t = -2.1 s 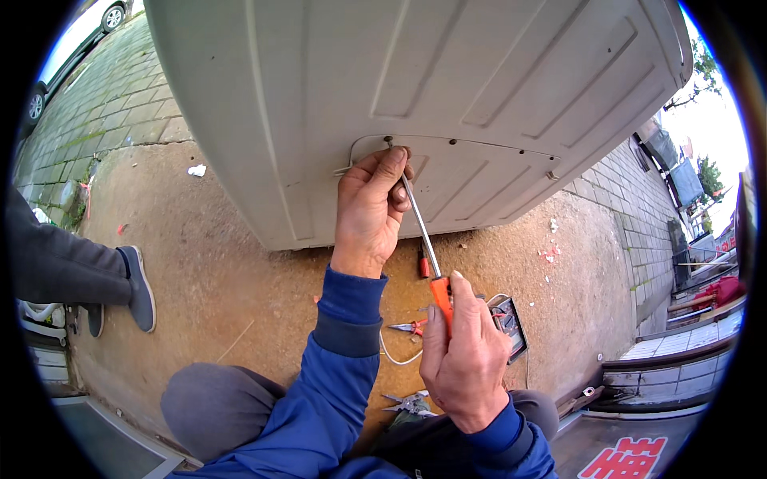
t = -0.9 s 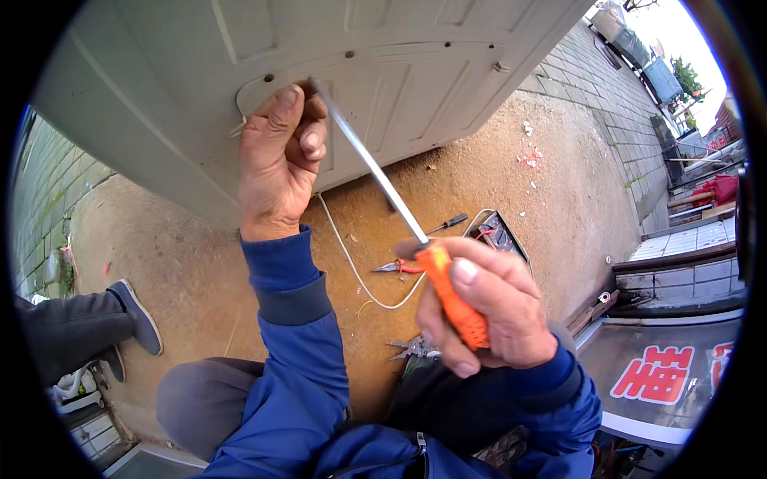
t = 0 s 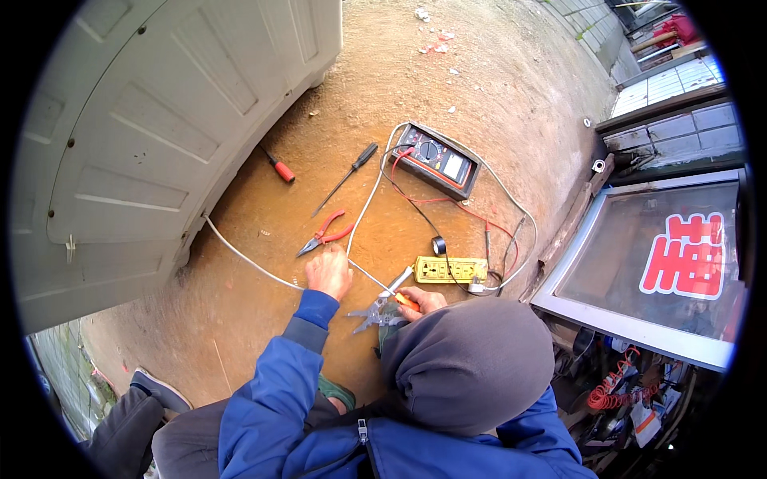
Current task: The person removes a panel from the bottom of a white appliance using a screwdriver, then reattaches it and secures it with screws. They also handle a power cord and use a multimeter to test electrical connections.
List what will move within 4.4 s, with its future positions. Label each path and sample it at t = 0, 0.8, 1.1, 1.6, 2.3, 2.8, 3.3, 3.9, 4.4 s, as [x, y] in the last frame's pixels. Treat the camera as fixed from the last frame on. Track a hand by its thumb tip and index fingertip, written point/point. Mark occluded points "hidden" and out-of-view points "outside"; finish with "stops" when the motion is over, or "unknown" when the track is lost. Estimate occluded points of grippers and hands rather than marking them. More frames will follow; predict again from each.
grey power cord with plug: [381, 174] [386, 122] [412, 80] [388, 54] [326, 135] [398, 212] [289, 175] [253, 206] [296, 176]
left hand: [346, 267]/[335, 256] [337, 226]/[338, 228] [315, 200]/[316, 211] [113, 200]/[137, 220] [117, 221]/[111, 256] [164, 255]/[151, 272] [162, 307]/[148, 304] [183, 330]/[183, 327] [211, 299]/[211, 286]
right hand: [400, 309]/[400, 291] [408, 308]/[412, 293] [507, 254]/[509, 258] [516, 261]/[522, 262] [544, 252]/[543, 251] [598, 208]/[594, 199] [357, 304]/[332, 297] [339, 354]/[328, 350] [358, 318]/[354, 312]

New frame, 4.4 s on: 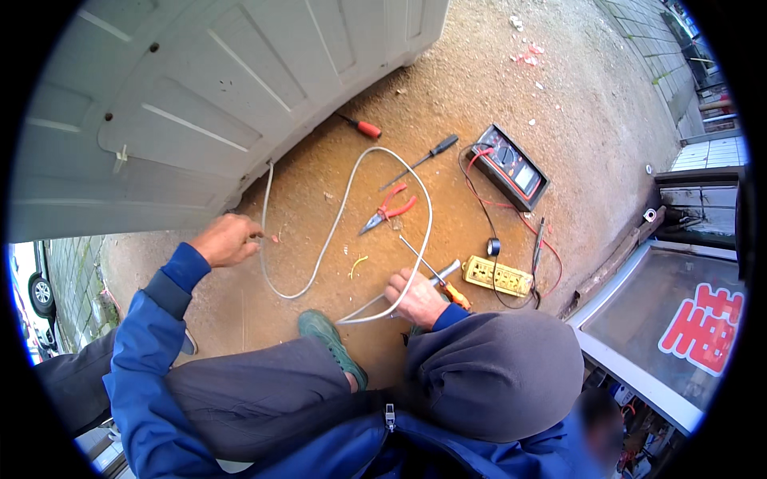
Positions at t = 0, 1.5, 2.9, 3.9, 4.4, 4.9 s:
grey power cord with plug: [372, 148] [416, 187] [395, 107] [440, 136] [480, 121] [465, 118]
left hand: [255, 247]/[258, 235] [302, 262]/[290, 283] [320, 230]/[329, 252] [422, 287]/[427, 299] [486, 185]/[494, 193] [423, 211]/[427, 213]
right hand: [396, 302]/[395, 296] [485, 270]/[504, 253] [447, 313]/[457, 291] [520, 292]/[530, 277] [524, 288]/[535, 278] [517, 298]/[526, 283]

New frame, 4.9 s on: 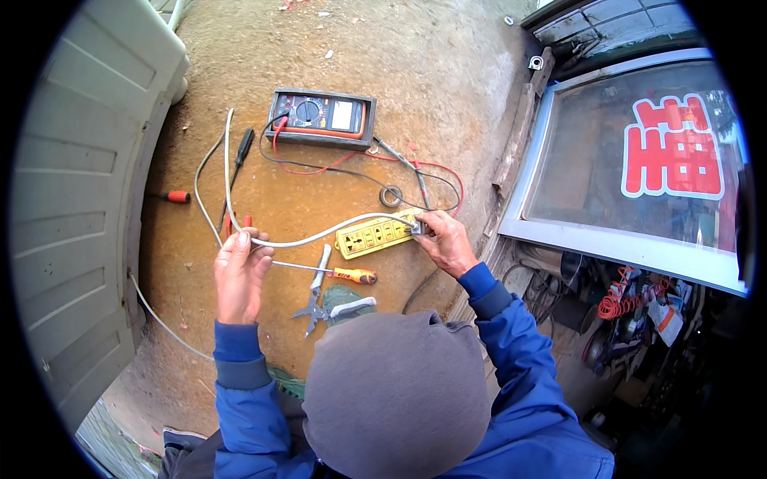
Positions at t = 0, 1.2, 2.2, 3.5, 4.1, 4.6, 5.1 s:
grey power cord with plug: [230, 113] [240, 122] [171, 177] [198, 158] stops
black test lead with probe: [354, 175] [354, 175] [354, 175] [354, 175] [317, 221] [275, 272] [253, 262]
left hand: [242, 234]/[252, 230] [356, 271]/[350, 246] [250, 239]/[242, 234] [377, 261]/[374, 254] [324, 270]/[327, 267] [271, 275]/[275, 273] [247, 258]/[253, 259]
right hand: [420, 236]/[419, 216] [397, 259]/[409, 263] [460, 220]/[458, 196] [424, 236]/[419, 219] [413, 234]/[416, 225] [417, 223]/[419, 211] [412, 231]/[412, 217]

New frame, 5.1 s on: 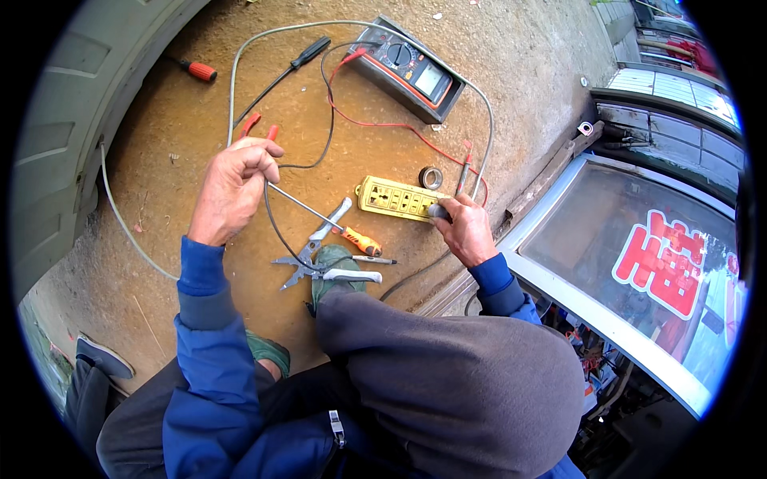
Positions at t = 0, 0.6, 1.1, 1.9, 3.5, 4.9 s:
black test lead with probe: [266, 186] [284, 187] [299, 191] [293, 190] hidden [99, 441]
red test lead: [425, 141] [425, 141] [425, 141] [425, 141] hidden [293, 227]
red-handled screwdriver: [197, 69] [197, 69] [197, 69] [197, 69] [197, 69] [286, 68]
left hand: [259, 177]/[269, 182] [274, 177]/[285, 182] [283, 188]/[302, 191] [272, 201]/[287, 199] unknown
right hand: [436, 222]/[441, 208] [426, 215]/[435, 211] [422, 214]/[435, 209] [438, 114]/[437, 128] [423, 178]/[440, 170] [313, 76]/[313, 66]

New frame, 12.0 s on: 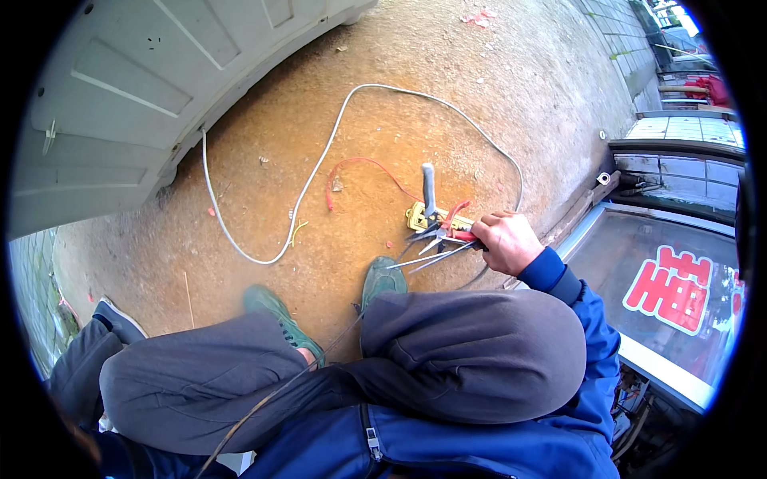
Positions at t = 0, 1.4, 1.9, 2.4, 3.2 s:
orange-handled screwdriver: [453, 236] [441, 257] [544, 195] [632, 184] hidden
red test lead: [378, 165] [378, 165] [416, 165] [473, 165] [628, 442]
red-handled pliers: [446, 228] [442, 249] [550, 141] [637, 102] hidden
black-handled screwdriver: [465, 247] [445, 262] [572, 168] [633, 155] hidden
red-handled screwdriver: [475, 243] [459, 260] [544, 230] [627, 217] hidden
grey wire strippers: [430, 220] [432, 270] [526, 157] [651, 146] hidden
right hand: [487, 245]/[484, 236] [470, 271]/[462, 258] [537, 213]/[536, 189] [646, 176]/[624, 144] unknown

